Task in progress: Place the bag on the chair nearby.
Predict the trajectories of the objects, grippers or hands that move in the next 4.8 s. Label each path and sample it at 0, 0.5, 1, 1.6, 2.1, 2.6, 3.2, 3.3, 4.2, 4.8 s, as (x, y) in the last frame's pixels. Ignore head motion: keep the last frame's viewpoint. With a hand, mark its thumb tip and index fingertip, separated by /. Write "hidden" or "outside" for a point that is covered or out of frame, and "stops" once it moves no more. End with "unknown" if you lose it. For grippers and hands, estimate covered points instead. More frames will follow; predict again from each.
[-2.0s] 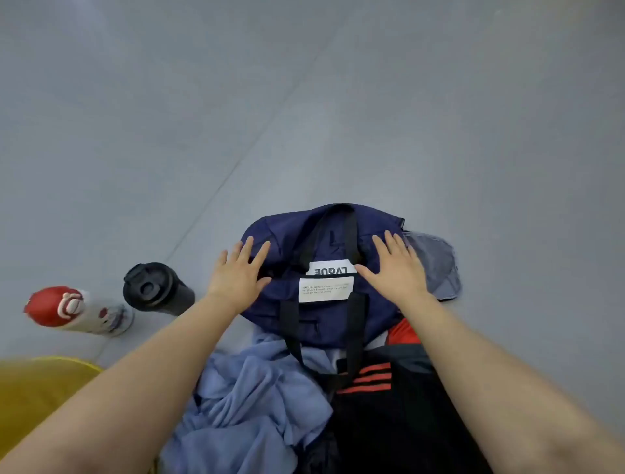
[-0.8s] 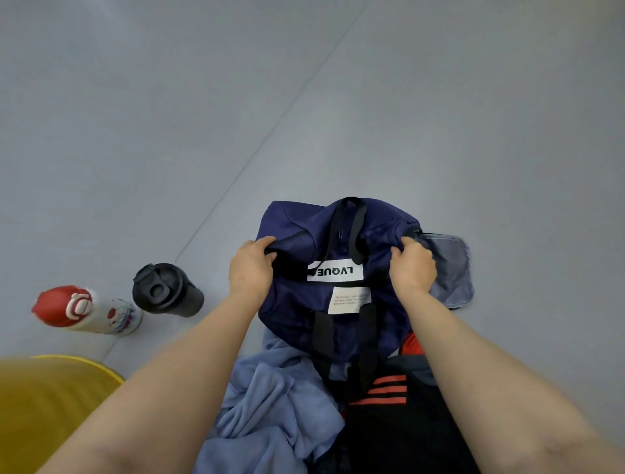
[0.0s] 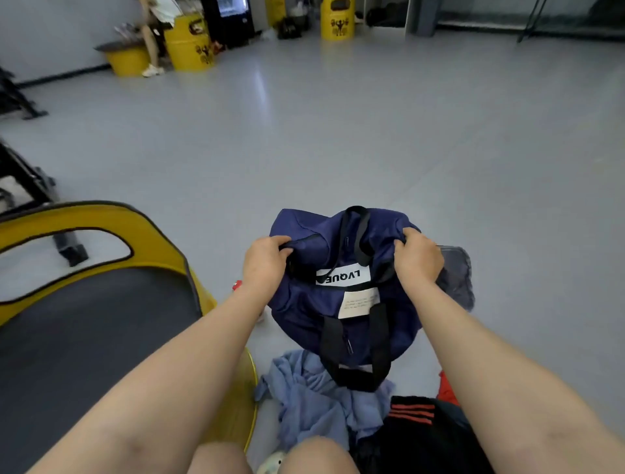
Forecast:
navy duffel bag: (346, 283) (231, 307) outside outside outside outside stops
left hand: (286, 247)/(286, 235) (97, 288)/(104, 269) outside unknown
right hand: (402, 238)/(403, 242) (278, 218)/(279, 218) outside outside outside outside outside outside outside outside/(10, 322)

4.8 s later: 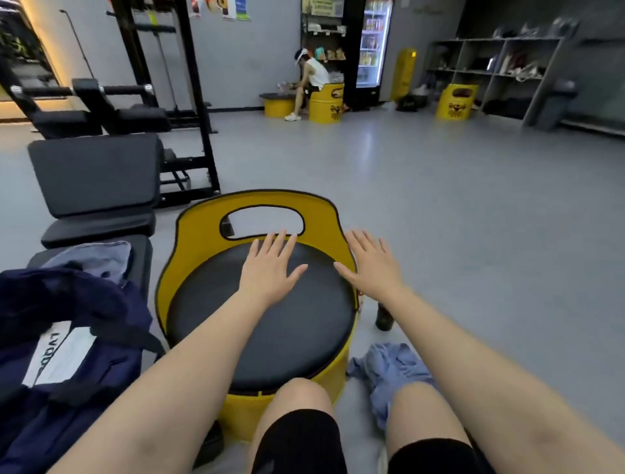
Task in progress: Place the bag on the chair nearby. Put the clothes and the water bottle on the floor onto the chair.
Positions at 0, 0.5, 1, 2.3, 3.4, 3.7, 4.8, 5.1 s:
light blue garment: (391, 373) (391, 373) (391, 373) (398, 401) (411, 331) (403, 302) (242, 287) (243, 301)
left hand: (305, 261)/(293, 229) (409, 295)/(401, 264) (418, 333)/(413, 308) (398, 379)/(377, 359) (422, 307)/(403, 290) (413, 275)/(391, 255) (226, 252)/(202, 248) (219, 267)/(193, 262)
right hand: (336, 259)/(347, 226) (452, 304)/(466, 276) (461, 342)/(475, 322) (405, 378)/(425, 376) (426, 305)/(427, 310) (418, 272)/(420, 279) (229, 246)/(233, 251) (226, 258)/(240, 246)

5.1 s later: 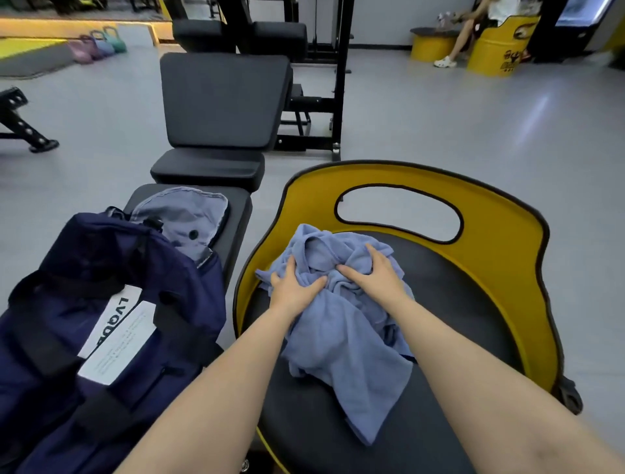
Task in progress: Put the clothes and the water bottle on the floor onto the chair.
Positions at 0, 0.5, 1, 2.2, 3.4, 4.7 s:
light blue garment: (339, 308) (345, 307) (342, 279) (347, 248) stops
left hand: (326, 276)/(292, 253) (352, 338)/(342, 278) (346, 290)/(340, 246) (374, 280)/(366, 233) outside outside
right hand: (338, 266)/(362, 247) (343, 351)/(363, 284) (351, 296)/(357, 250) (405, 296)/(422, 240) outside outside

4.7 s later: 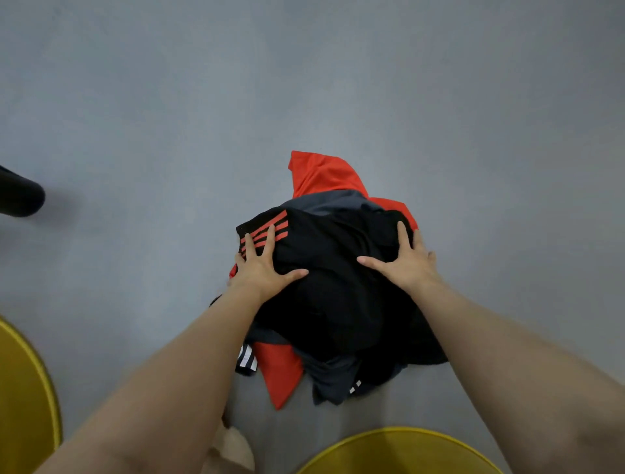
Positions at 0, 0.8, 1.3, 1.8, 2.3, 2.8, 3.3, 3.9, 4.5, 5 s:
black and red clothes bundle: (332, 283) (308, 283) (203, 226) hidden hidden hidden hidden hidden hidden hidden
left hand: (306, 270)/(269, 223) (288, 274)/(285, 241) (173, 217)/(159, 154) unknown
right hand: (358, 258)/(400, 222) (301, 250)/(305, 234) (178, 158)/(180, 134) unknown

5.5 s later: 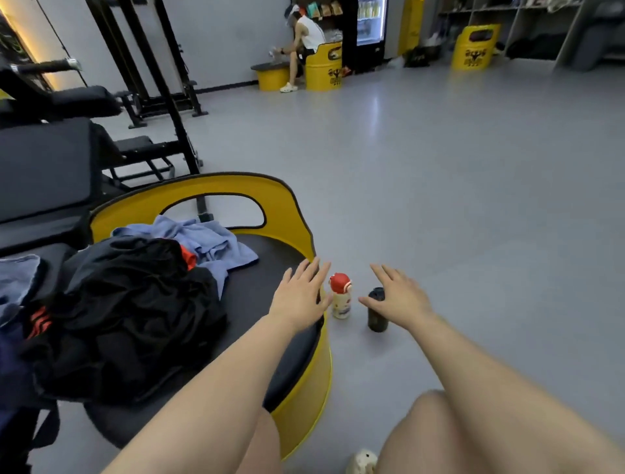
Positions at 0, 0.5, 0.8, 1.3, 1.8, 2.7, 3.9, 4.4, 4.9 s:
black shaker bottle: (378, 311) (378, 311) (378, 311) (381, 304) (387, 296) (339, 211) (277, 223) (270, 221) (270, 221)
left hand: (335, 286)/(328, 254) (380, 290)/(379, 267) (376, 299)/(379, 277) (370, 311)/(375, 285) (377, 305)/(384, 276) (328, 218)/(330, 174) (269, 219)/(266, 193) (309, 215)/(308, 186) (364, 261)/(360, 233)
right hand: (359, 292)/(373, 260) (400, 304)/(416, 277) (389, 309)/(401, 284) (378, 315)/(389, 289) (378, 304)/(390, 282) (328, 218)/(341, 182) (268, 219)/(282, 195) (324, 227)/(338, 204) (371, 264)/(382, 240)

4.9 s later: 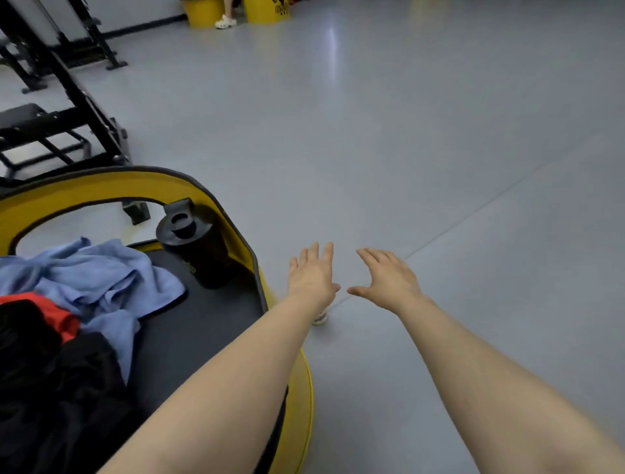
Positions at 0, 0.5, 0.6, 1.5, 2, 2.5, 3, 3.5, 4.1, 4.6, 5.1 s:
white bottle with red cap: (319, 318) (319, 318) (319, 318) (341, 290) (330, 248) (165, 259) (175, 284) (201, 285) (184, 296) (179, 329) (179, 329)
left hand: (336, 280)/(327, 238) (328, 300)/(309, 274) (327, 301)/(301, 275) (346, 305)/(333, 262) (309, 249)/(300, 164) (145, 256)/(122, 156) (167, 292)/(143, 216) (181, 294)/(180, 225) (154, 294)/(142, 230) outside unknown
right hand: (347, 284)/(359, 244) (327, 305)/(329, 271) (322, 308)/(324, 272) (335, 300)/(340, 269) (304, 244)/(326, 179) (129, 248)/(167, 173) (143, 284)/(176, 219) (183, 285)/(206, 231) (176, 278)/(197, 211) outside unknown

